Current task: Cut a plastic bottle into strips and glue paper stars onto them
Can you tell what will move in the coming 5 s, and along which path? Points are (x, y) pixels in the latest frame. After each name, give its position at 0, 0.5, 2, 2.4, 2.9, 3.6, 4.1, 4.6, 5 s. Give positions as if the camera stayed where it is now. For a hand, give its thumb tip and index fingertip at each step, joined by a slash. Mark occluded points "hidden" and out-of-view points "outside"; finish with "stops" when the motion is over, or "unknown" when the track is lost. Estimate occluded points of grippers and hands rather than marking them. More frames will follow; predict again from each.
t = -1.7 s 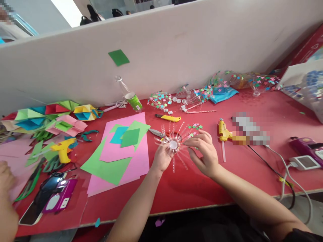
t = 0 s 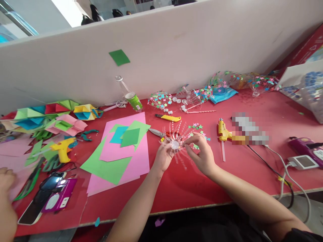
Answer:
right hand: (187, 145)/(186, 146) (183, 148)/(183, 151) (185, 144)/(182, 146) (187, 144)/(185, 144) (186, 147)/(184, 145) (190, 148)/(187, 150) (193, 148)/(189, 148) (192, 147)/(188, 148) (189, 148)/(184, 149)

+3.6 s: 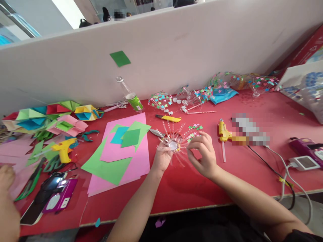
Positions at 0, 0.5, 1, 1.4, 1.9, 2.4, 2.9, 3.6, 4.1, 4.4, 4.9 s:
right hand: (190, 148)/(187, 150) (194, 148)/(189, 148) (193, 148)/(188, 149) (189, 148)/(185, 149) (186, 146)/(187, 148) (183, 150)/(181, 148) (184, 150)/(180, 151) (185, 148)/(183, 149) (187, 147)/(183, 147) (186, 146)/(181, 148) (184, 148)/(182, 150)

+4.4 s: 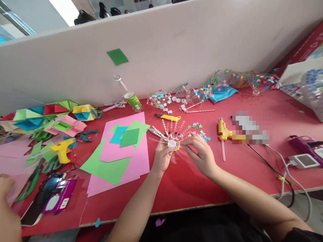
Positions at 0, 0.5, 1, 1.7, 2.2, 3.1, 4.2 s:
clear plastic bottle top with radiating strips: (172, 145) (171, 145) (171, 144) (170, 144) (169, 143) (154, 140) (150, 135)
scissors with yellow and red handles: (162, 135) (162, 135) (162, 135) (162, 135) (162, 135) hidden (184, 141)
left hand: (175, 147)/(169, 140) (175, 147)/(169, 140) (174, 148)/(168, 141) (173, 148)/(167, 141) (170, 146)/(164, 140) (158, 143)/(152, 135) (154, 138)/(147, 134)

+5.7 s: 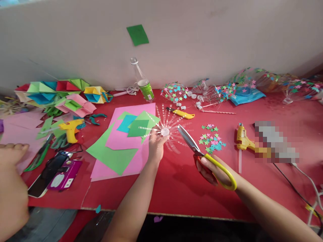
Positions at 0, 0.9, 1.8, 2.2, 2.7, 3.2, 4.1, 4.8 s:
scissors with yellow and red handles: (201, 154) (201, 154) (198, 159) (199, 158) (200, 158) (199, 158) (203, 159) (203, 144)
left hand: (170, 135)/(162, 128) (171, 135)/(163, 129) (172, 137)/(166, 130) (173, 137)/(166, 129) (173, 137)/(166, 130) (172, 137)/(165, 129) (161, 135)/(162, 130) (157, 133)/(163, 130)
right hand: (200, 158)/(202, 172) (199, 158)/(204, 174) (197, 170)/(204, 174) (195, 166)/(204, 171) (196, 163)/(204, 173) (193, 168)/(205, 173) (199, 170)/(209, 174) (202, 152)/(206, 153)

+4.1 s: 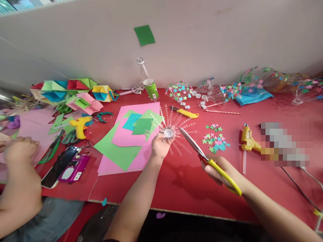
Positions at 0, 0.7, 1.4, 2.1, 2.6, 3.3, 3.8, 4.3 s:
clear plastic bottle top with radiating strips: (169, 133) (165, 134) (169, 135) (176, 138) (179, 137) stops
scissors with yellow and red handles: (206, 158) (206, 143) (191, 146) (191, 158) stops
left hand: (165, 134)/(166, 128) (162, 131)/(167, 129) (167, 129)/(172, 132) (176, 134)/(178, 134) (178, 135)/(179, 133) (178, 135)/(179, 136) stops
right hand: (203, 168)/(212, 173) (206, 151)/(210, 152) (193, 150)/(198, 152) (187, 143)/(185, 144) (182, 142)/(183, 146) stops

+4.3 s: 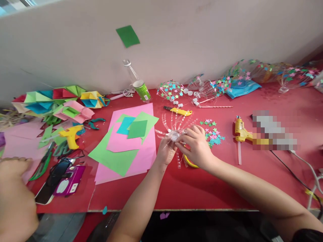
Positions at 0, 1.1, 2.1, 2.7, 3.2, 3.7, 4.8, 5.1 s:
clear plastic bottle top with radiating strips: (174, 136) (174, 137) (173, 137) (172, 137) (174, 140) (175, 141) (167, 135) (166, 133)
scissors with yellow and red handles: (187, 155) (187, 155) (187, 155) (187, 155) (187, 155) (187, 155) (187, 155) (187, 144)
left hand: (174, 135)/(173, 136) (172, 133)/(175, 134) (173, 132)/(173, 135) (172, 132)/(175, 135) (174, 132)/(175, 135) (176, 133)/(176, 138) (166, 131)/(169, 131) (165, 132)/(167, 131)
right hand: (176, 141)/(178, 144) (177, 149)/(177, 150) (182, 143)/(181, 143) (195, 134)/(193, 137) (185, 141)/(184, 143) (184, 143)/(183, 147) (197, 136)/(199, 140) (200, 153)/(192, 148)

